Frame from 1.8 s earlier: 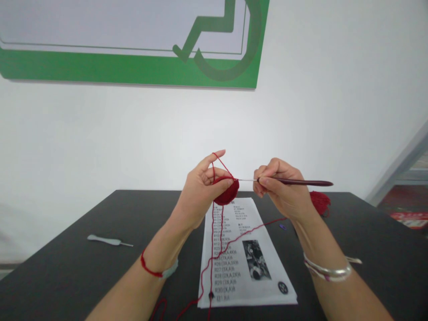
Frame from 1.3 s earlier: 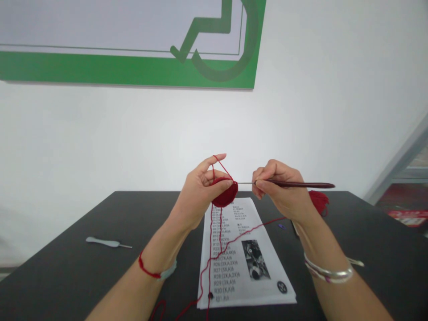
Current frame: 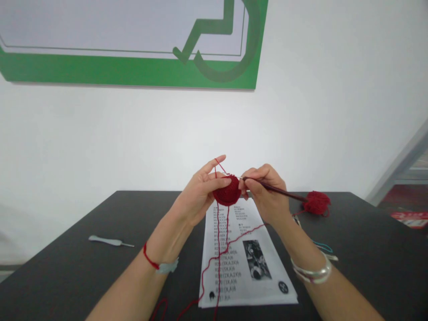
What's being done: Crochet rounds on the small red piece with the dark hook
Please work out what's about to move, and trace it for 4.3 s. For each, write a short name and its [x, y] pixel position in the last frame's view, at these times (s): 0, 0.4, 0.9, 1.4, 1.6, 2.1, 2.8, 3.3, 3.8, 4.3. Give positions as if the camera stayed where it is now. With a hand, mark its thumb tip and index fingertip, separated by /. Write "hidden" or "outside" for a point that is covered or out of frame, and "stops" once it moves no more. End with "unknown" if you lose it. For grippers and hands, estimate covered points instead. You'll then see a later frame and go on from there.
small round red crochet piece: [227, 191] [217, 194] [209, 203] [228, 191] [227, 192] [223, 189] [227, 184] stops
dark-handled crochet hook: [269, 187] [275, 186] [275, 189] [266, 180] [268, 181] [274, 192] [271, 198] [269, 200] [269, 201] [265, 207]
left hand: [233, 181]/[225, 157] [227, 185]/[224, 158] [221, 197]/[229, 172] [237, 182]/[229, 158] [234, 181]/[226, 159] [229, 178]/[222, 157] [228, 175]/[218, 153] stops
right hand: [244, 184]/[249, 185] [247, 184]/[255, 184] [249, 196]/[259, 194] [247, 173]/[252, 181] [248, 177]/[255, 182] [244, 184]/[250, 188] [243, 183]/[246, 190] [243, 183]/[249, 189] [242, 185]/[247, 187] [239, 188]/[242, 193]

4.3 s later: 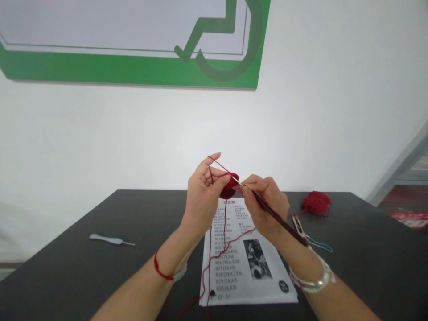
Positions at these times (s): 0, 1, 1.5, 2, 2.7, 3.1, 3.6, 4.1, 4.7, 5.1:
small round red crochet piece: [229, 186] [231, 192] [229, 189] [231, 193] [227, 187] [225, 186] [233, 193] [234, 193] [231, 193] [223, 194]
dark-handled crochet hook: [269, 210] [277, 191] [271, 213] [262, 203] [272, 189] [277, 200] [273, 182] [270, 182] [271, 190] [282, 190]
left hand: [233, 176]/[221, 155] [235, 183]/[222, 155] [234, 180]/[221, 153] [240, 184]/[228, 156] [228, 178]/[216, 150] [224, 178]/[224, 153] [235, 184]/[234, 160] [241, 183]/[231, 158] [239, 181]/[234, 162] [234, 185]/[232, 164]
right hand: [243, 190]/[246, 195] [254, 182]/[261, 187] [243, 191]/[248, 199] [239, 190]/[240, 192] [249, 180]/[255, 187] [247, 184]/[251, 192] [254, 183]/[263, 188] [250, 177]/[256, 183] [248, 185]/[253, 186] [253, 188]/[262, 188]

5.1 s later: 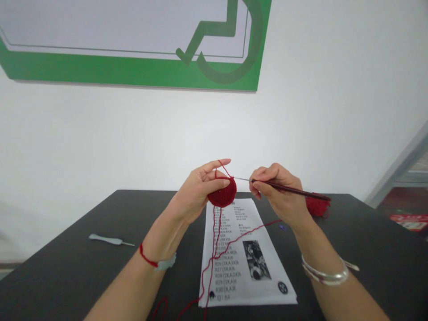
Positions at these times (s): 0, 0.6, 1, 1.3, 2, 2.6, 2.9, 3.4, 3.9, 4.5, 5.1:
dark-handled crochet hook: [281, 187] [280, 186] [279, 181] [286, 186] [289, 197] [282, 199] [278, 200] [271, 201] [261, 187] [264, 194] [266, 185]
left hand: [233, 183]/[231, 162] [235, 192]/[238, 175] [235, 183]/[234, 165] [235, 187]/[236, 169] [235, 187]/[236, 169] [235, 182]/[230, 164] [230, 181]/[227, 162] [228, 178]/[224, 156] [227, 177]/[220, 153] [231, 179]/[219, 151] [230, 178]/[217, 148]
right hand: [252, 186]/[260, 185] [259, 190]/[268, 191] [259, 180]/[267, 183] [259, 189]/[267, 187] [256, 198]/[264, 198] [250, 194]/[254, 196] [248, 193]/[252, 197] [241, 189]/[243, 192] [237, 179]/[244, 184] [234, 184]/[237, 183] [236, 182]/[242, 181]

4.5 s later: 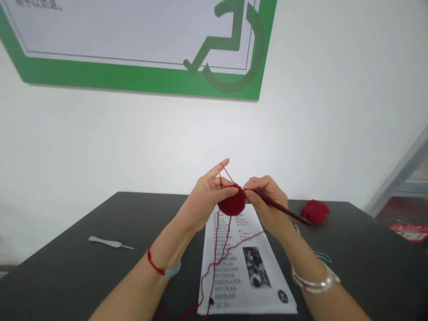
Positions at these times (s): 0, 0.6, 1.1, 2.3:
right hand: [245, 193]/[247, 193] [247, 192]/[253, 191] [250, 189]/[252, 190] [255, 188]/[256, 198]

